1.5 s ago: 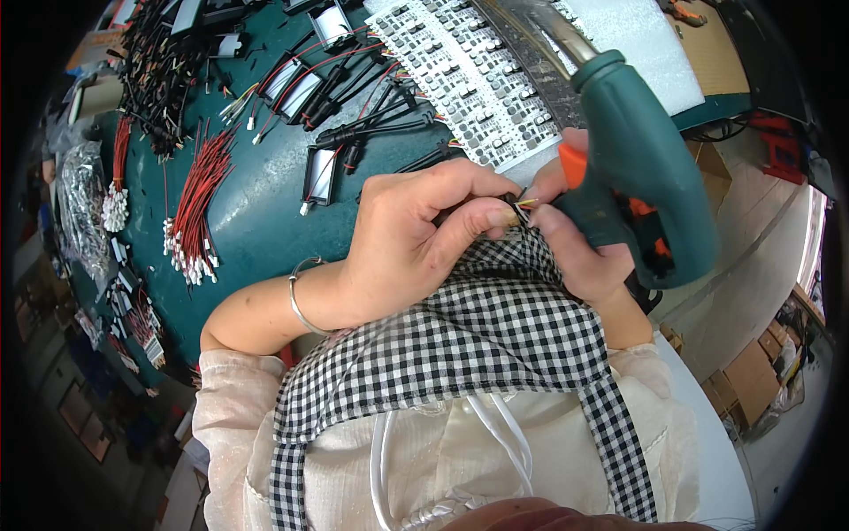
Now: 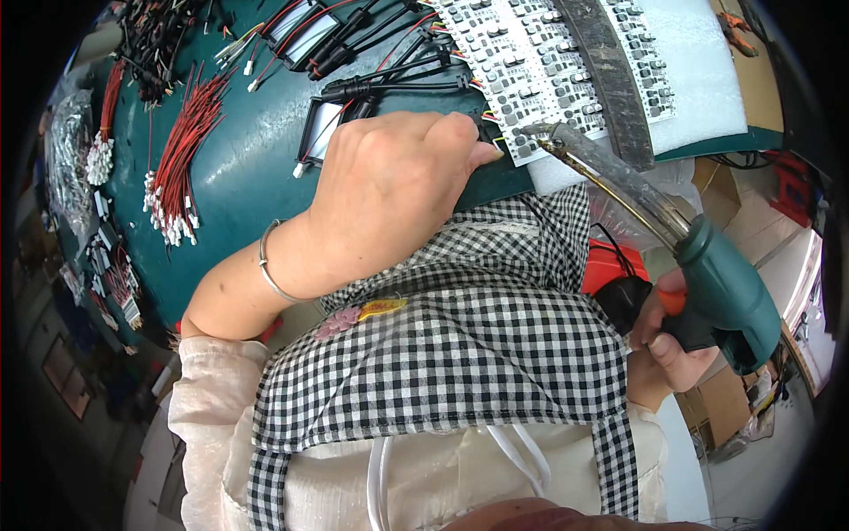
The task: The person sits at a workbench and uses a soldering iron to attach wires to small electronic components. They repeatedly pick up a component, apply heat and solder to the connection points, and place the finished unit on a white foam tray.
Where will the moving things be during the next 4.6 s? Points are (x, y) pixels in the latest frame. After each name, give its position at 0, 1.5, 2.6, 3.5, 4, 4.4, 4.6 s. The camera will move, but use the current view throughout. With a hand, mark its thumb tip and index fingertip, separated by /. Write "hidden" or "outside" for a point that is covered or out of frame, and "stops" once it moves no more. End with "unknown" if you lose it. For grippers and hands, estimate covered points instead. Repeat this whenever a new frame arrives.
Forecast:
green soldering gun: (703, 252) (713, 271) (676, 262) (683, 253) (722, 250) (712, 259) (714, 259)
right hand: (649, 342)/(672, 274) (662, 356)/(682, 276) (627, 330)/(668, 284) (637, 337)/(676, 270) (659, 347)/(686, 269) stops

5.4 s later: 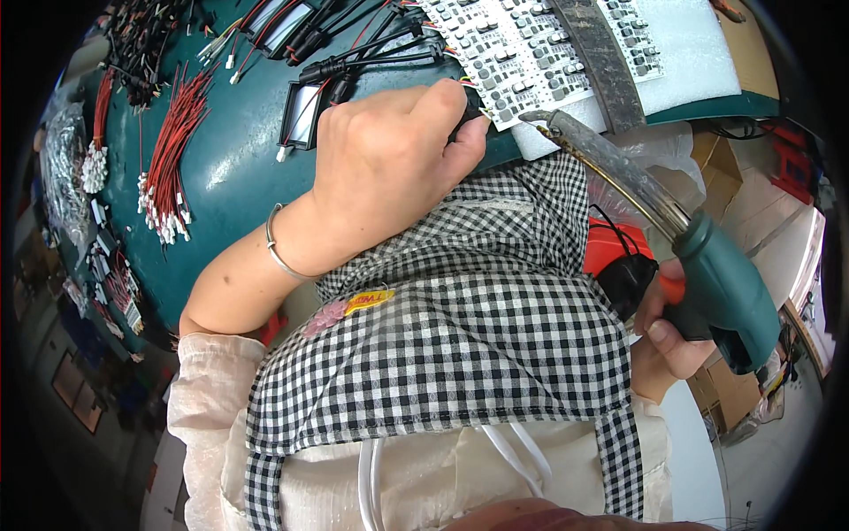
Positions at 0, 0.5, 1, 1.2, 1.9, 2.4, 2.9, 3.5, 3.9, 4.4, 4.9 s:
green soldering gun: (700, 240) (682, 234) (665, 226) (661, 228) (717, 239) (698, 238) (681, 232) (657, 229) (646, 224) (649, 220) (758, 226)
right hand: (653, 329)/(671, 254) (640, 316)/(668, 254) (622, 314)/(654, 257) (617, 310)/(653, 261) (654, 325)/(681, 248) (647, 327)/(676, 255) (636, 323)/(665, 254) (621, 311)/(639, 275) (615, 309)/(626, 284) (618, 306)/(637, 267) (706, 317)/(714, 220)

